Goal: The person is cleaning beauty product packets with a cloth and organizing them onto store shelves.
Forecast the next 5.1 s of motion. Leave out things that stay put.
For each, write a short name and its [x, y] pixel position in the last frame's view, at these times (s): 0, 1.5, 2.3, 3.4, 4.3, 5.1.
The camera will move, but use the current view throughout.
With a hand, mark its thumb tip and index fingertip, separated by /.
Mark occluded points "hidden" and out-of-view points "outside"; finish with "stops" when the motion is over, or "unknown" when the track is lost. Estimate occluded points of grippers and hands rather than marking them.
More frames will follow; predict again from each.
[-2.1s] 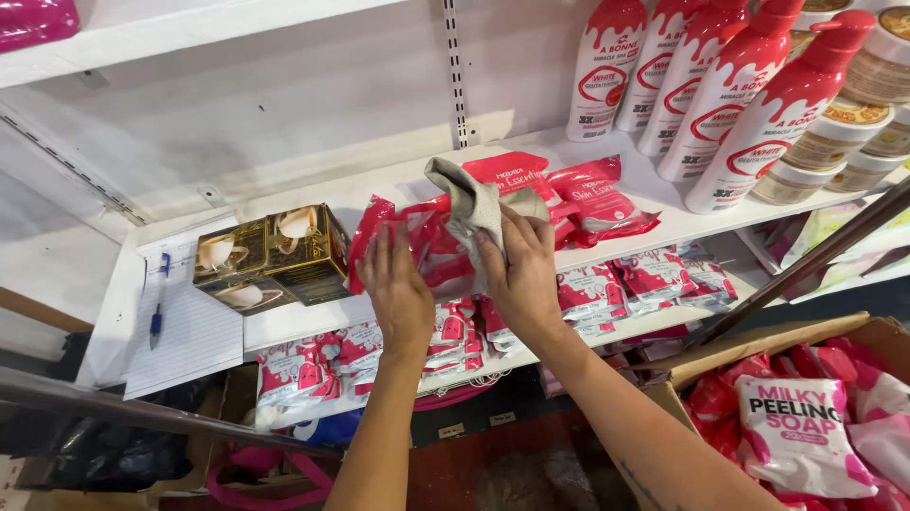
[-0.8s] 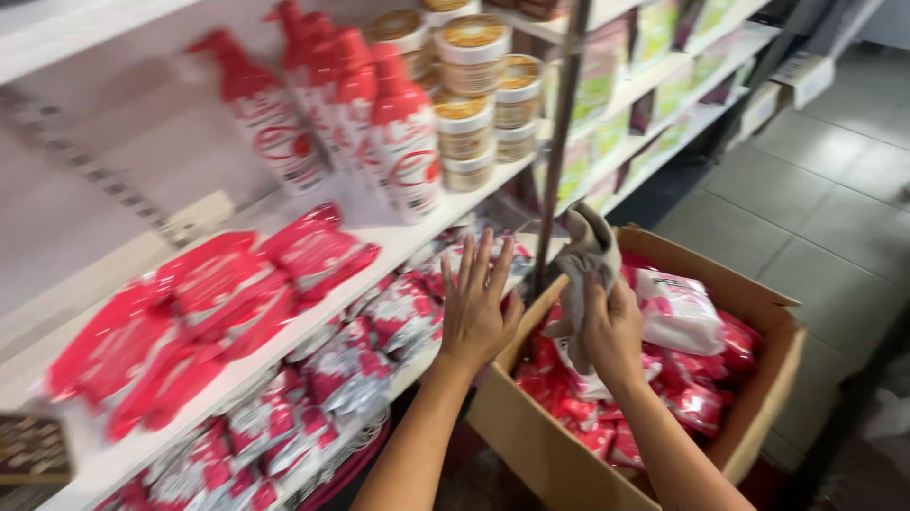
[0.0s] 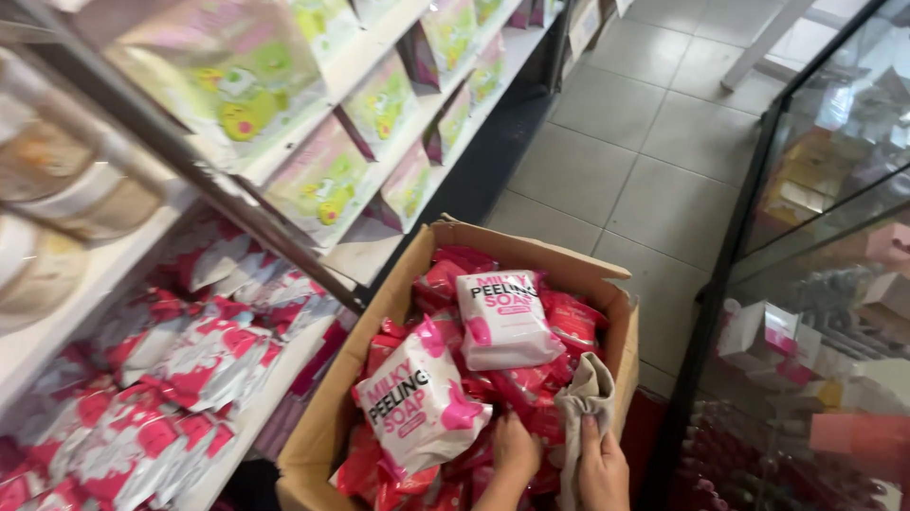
grey-beige cleaning cloth: [586, 409] [435, 435] outside outside outside outside
red Habibi soap packet: hidden [400, 496] hidden hidden outside outside
left hand: [533, 433]/[514, 411] [360, 488]/[397, 452] outside outside outside outside
right hand: [589, 419]/[581, 412] [433, 474]/[443, 431] outside outside outside unknown

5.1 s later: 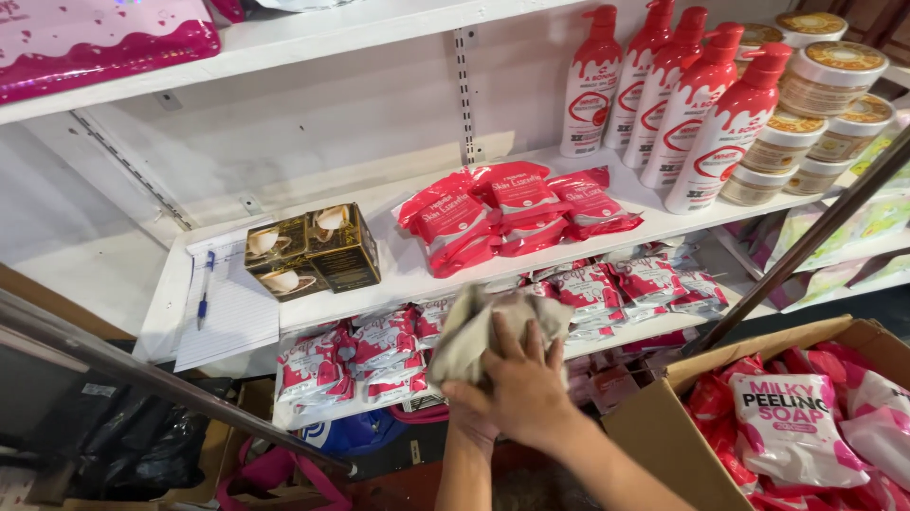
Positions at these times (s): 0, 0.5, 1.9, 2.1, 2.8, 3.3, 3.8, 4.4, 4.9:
grey-beige cleaning cloth: [495, 329] [506, 300] [390, 232] [385, 234] [388, 259] stops
red Habibi soap packet: [510, 344] [472, 356] [323, 324] [328, 318] [490, 203] [570, 135] [561, 116] [544, 126] [550, 123]
left hand: [441, 348]/[486, 309] [429, 335]/[479, 326] [301, 326]/[321, 310] [306, 322]/[322, 308] [515, 234]/[469, 195] [559, 157]/[499, 130] [545, 131]/[528, 117] [528, 144]/[514, 140] [522, 143]/[519, 128]
right hand: [451, 381]/[476, 332] [516, 299]/[526, 315] [395, 250]/[398, 243] [390, 244]/[391, 243] [514, 230]/[513, 194] [602, 141]/[603, 114] [586, 128]/[607, 96] [558, 168]/[547, 149] [558, 169]/[548, 149]

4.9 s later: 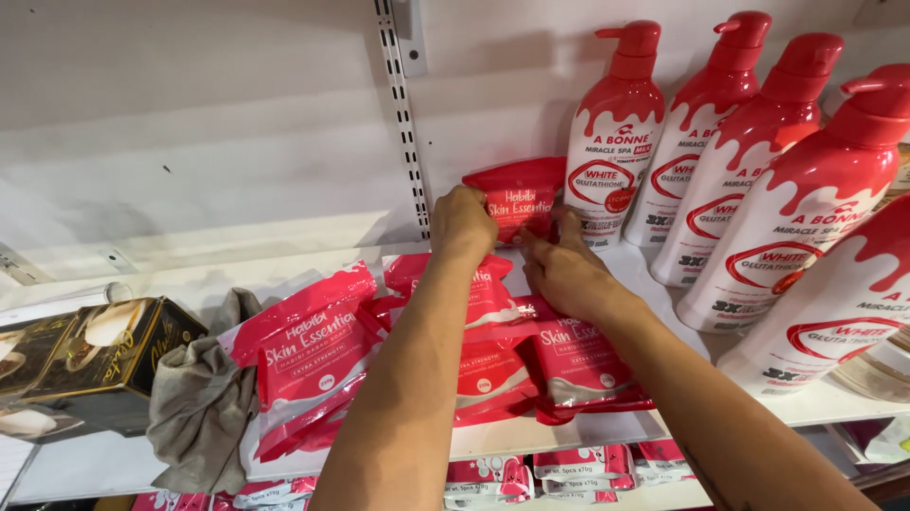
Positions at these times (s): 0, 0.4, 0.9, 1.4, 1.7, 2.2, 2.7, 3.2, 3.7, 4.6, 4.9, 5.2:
pink-red Habibi soap packet: [586, 362] [586, 362] [575, 345] [538, 258] [518, 242] [512, 235] [509, 232] [499, 237] [495, 234] [458, 221] stops
red Habibi soap packet: [481, 291] [481, 291] [420, 293] [356, 286] [352, 285] [352, 280] [348, 278] [360, 275] [385, 237] [517, 252] stops
red Habibi soap packet: [491, 378] [491, 378] [491, 378] [450, 368] [421, 357] [421, 357] [421, 357] [421, 357] [421, 357] [421, 357] [421, 357] [383, 338]
left hand: [482, 218]/[482, 196] [474, 182]/[466, 186] [499, 315]/[494, 293] [456, 294]/[461, 266] [477, 293]/[487, 264] [477, 287]/[486, 269] [459, 279]/[451, 235] [435, 290]/[384, 242] [443, 284]/[389, 212] [498, 278]/[465, 211] [495, 281]/[461, 214] [492, 353]/[430, 285]
right hand: [527, 265]/[519, 232] [548, 267]/[549, 238] [558, 374]/[620, 295] [534, 276]/[581, 243] [522, 258]/[551, 246] [512, 269]/[547, 234] [511, 264]/[547, 204] [509, 271]/[536, 220] [521, 261]/[526, 249] [577, 261]/[597, 235] [570, 261]/[589, 228] [538, 250]/[592, 211]

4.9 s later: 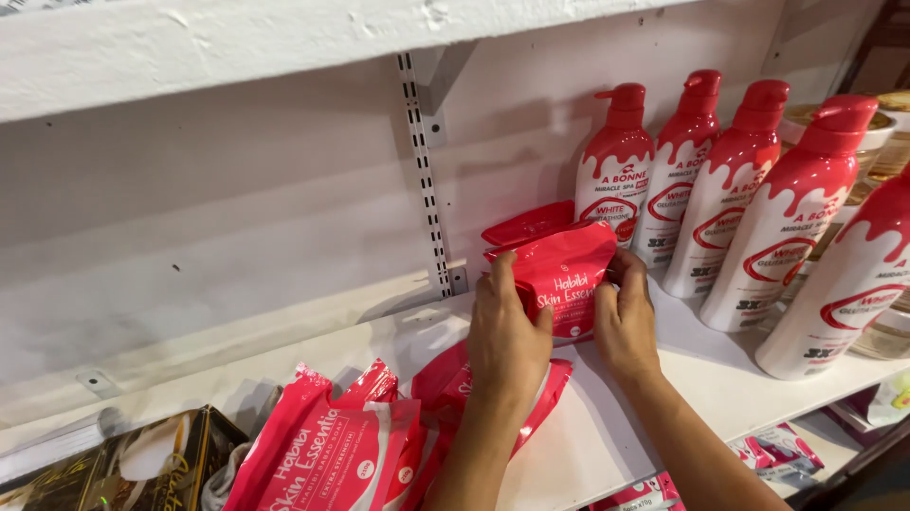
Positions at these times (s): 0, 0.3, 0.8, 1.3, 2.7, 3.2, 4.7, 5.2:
red Habibi soap packet: [316, 454] [316, 454] [316, 454] [316, 454] [316, 454] [316, 454] [492, 397] [627, 331]
red Habibi soap packet: [563, 284] [568, 284] [582, 285] [563, 249] stops
red Habibi soap packet: [483, 390] [498, 382] [526, 390] [589, 349] [595, 305] [592, 303] [577, 304] [571, 282]
left hand: [551, 312]/[507, 253] [568, 385]/[489, 328] [595, 426]/[527, 348] [641, 418]/[627, 335] [617, 344]/[520, 285] [610, 343]/[516, 289] [564, 445]/[565, 400] [677, 400]/[674, 379]
right hand: [611, 283]/[618, 250] [589, 276]/[627, 234] [585, 297]/[622, 244] [672, 270]/[642, 259] [627, 287]/[618, 274] [619, 292]/[622, 272] [581, 319]/[627, 262] [668, 323]/[648, 330]

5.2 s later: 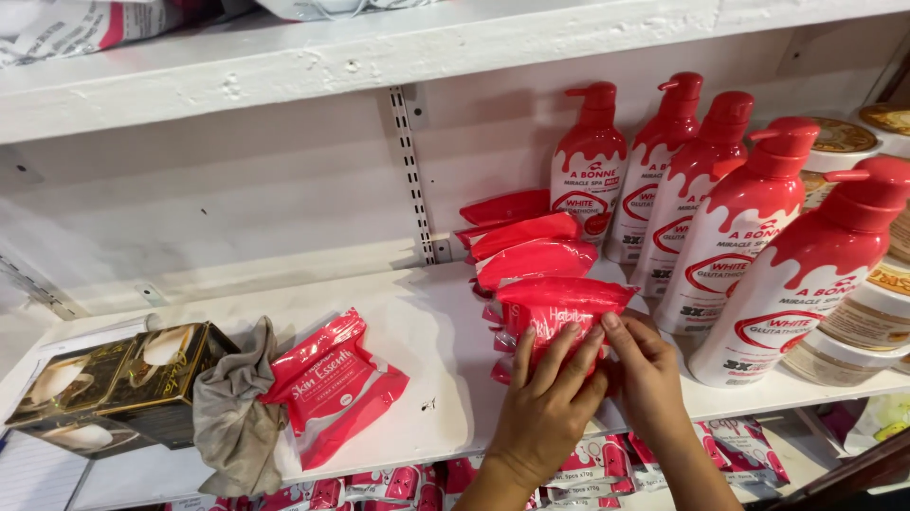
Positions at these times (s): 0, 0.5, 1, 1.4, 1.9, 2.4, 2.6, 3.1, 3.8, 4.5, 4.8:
grey-beige cleaning cloth: [237, 414] [237, 414] [237, 414] [237, 414] [237, 414] [237, 414] [237, 414] [237, 414] [237, 414] [272, 377] [430, 387]
red Habibi soap packet: [562, 324] [565, 338] [558, 342] [554, 343] [546, 313] stops
red Habibi soap packet: [334, 386] [334, 386] [334, 386] [334, 386] [336, 382] [522, 384] [583, 381] [570, 375] [561, 368] stops
left hand: [595, 392]/[597, 373] [564, 366]/[463, 320] [578, 376]/[528, 320] [491, 383]/[443, 324] [379, 416]/[343, 375] [530, 443]/[531, 403] [607, 467]/[600, 397] [554, 413]/[514, 356] [364, 427]/[310, 372] [276, 442]/[256, 401] [375, 509]/[373, 431]
right hand: [618, 322]/[601, 327] [609, 321]/[601, 301] [562, 340]/[583, 305] [595, 331]/[631, 284] [623, 337]/[657, 306] [565, 423]/[571, 375] [617, 406]/[630, 371] [598, 407]/[631, 358] [479, 445]/[550, 384] [323, 496]/[348, 417] [461, 473]/[446, 411]

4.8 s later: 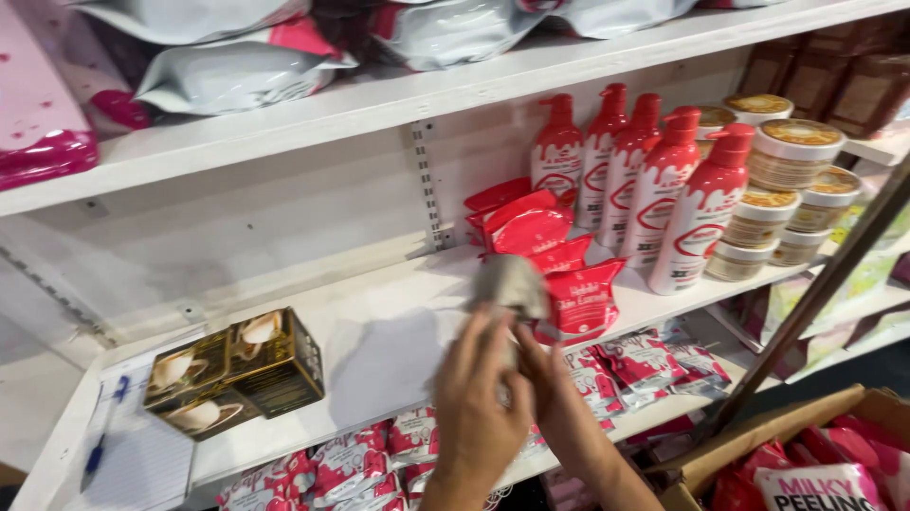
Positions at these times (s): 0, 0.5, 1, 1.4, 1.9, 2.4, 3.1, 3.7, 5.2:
grey-beige cleaning cloth: [509, 301] [851, 436] outside outside outside [810, 477] [868, 467] [798, 442] [800, 418]
red Habibi soap packet: hidden hidden hidden [699, 502] [756, 495] [760, 498] [824, 471] [776, 426] [763, 401]
left hand: [509, 366]/[501, 311] [784, 388]/[763, 332] [761, 510]/[749, 485] outside [726, 476]/[735, 486] [754, 479]/[779, 485] [821, 458]/[815, 466] [763, 436]/[769, 439] [753, 407]/[744, 413]
right hand: [544, 354]/[513, 328] outside/[862, 390] outside outside outside [824, 487]/[814, 452] [874, 470]/[871, 459] [794, 473]/[791, 428] [796, 447]/[793, 409]

